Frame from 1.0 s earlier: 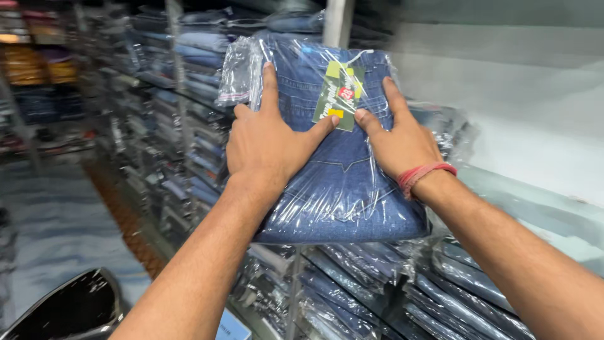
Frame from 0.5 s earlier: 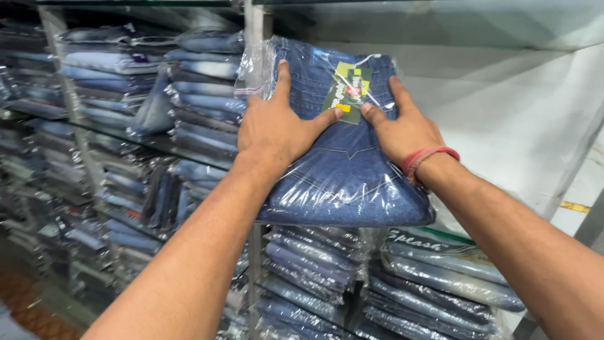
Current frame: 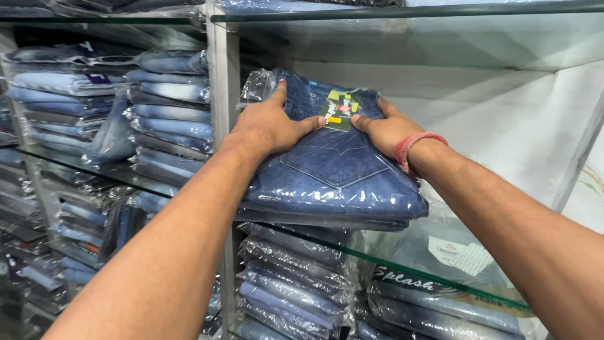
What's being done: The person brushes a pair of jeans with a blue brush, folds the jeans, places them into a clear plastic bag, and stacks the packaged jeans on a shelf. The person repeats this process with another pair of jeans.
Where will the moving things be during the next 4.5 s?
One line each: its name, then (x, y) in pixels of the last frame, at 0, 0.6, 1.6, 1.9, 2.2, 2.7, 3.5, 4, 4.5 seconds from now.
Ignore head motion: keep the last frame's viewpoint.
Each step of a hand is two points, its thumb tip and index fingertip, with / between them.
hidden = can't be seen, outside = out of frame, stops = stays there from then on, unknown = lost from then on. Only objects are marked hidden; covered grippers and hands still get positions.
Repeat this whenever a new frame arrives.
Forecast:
bundle of plastic-wrapped jeans: (330, 159) (324, 140) (307, 128) (310, 127) (314, 127) (314, 124) stops
left hand: (324, 124)/(276, 80) (318, 110)/(294, 87) (302, 151)/(307, 110) (308, 163)/(303, 107) (307, 154)/(305, 108) (297, 177)/(306, 103) (295, 183)/(307, 104) (317, 153)/(304, 106) (304, 129)/(294, 108)
right hand: (355, 118)/(382, 100) (350, 110)/(350, 123) (311, 165)/(323, 109) (322, 151)/(335, 112) (336, 159)/(333, 114) (321, 179)/(327, 112) (328, 186)/(324, 114) (306, 174)/(330, 113) (315, 136)/(328, 112)

